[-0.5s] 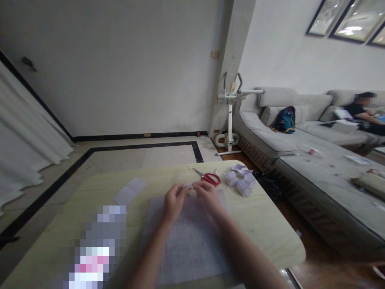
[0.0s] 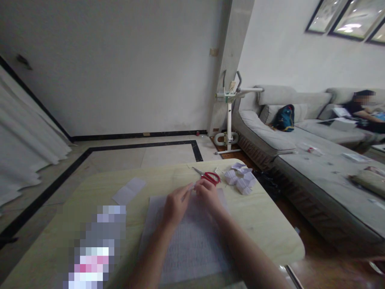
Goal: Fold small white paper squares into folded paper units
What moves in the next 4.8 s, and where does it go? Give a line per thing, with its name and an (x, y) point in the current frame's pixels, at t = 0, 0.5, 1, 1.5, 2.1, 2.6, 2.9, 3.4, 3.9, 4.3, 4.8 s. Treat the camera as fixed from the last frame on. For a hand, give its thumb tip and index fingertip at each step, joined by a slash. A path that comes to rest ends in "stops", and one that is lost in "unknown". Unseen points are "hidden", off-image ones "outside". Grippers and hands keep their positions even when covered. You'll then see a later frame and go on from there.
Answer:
left hand: (191, 191)/(194, 184) (192, 193)/(199, 185) (189, 186)/(189, 182) (192, 188)/(193, 188) (188, 186)/(189, 186) (184, 184)/(185, 186) (188, 187)/(188, 189) (190, 188)/(190, 194) (191, 190)/(191, 196) (192, 191)/(193, 197) (193, 192)/(195, 199)
right hand: (197, 187)/(197, 189) (199, 187)/(199, 190) (193, 185)/(191, 185) (195, 185)/(196, 188) (194, 185)/(196, 190) (190, 188)/(191, 191) (191, 188)/(191, 192) (197, 182)/(195, 181) (195, 189)/(192, 188) (195, 189)/(193, 189) (197, 191)/(196, 191)

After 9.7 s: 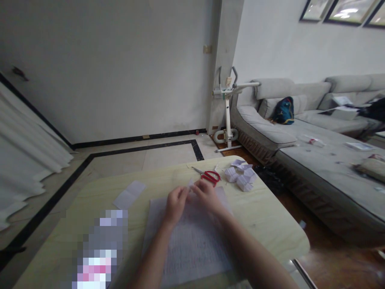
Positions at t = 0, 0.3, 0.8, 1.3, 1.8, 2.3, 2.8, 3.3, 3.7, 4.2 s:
left hand: (189, 188)/(190, 196) (191, 191)/(190, 201) (184, 187)/(184, 196) (190, 189)/(189, 198) (191, 191)/(190, 200) (191, 189)/(191, 193) (188, 186)/(189, 182) stops

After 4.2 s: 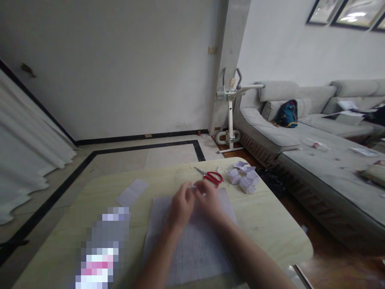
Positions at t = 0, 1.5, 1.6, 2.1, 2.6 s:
left hand: (191, 191)/(193, 182) (194, 188)/(195, 190) (195, 189)/(196, 190) (193, 190)/(194, 190) (193, 190)/(192, 189)

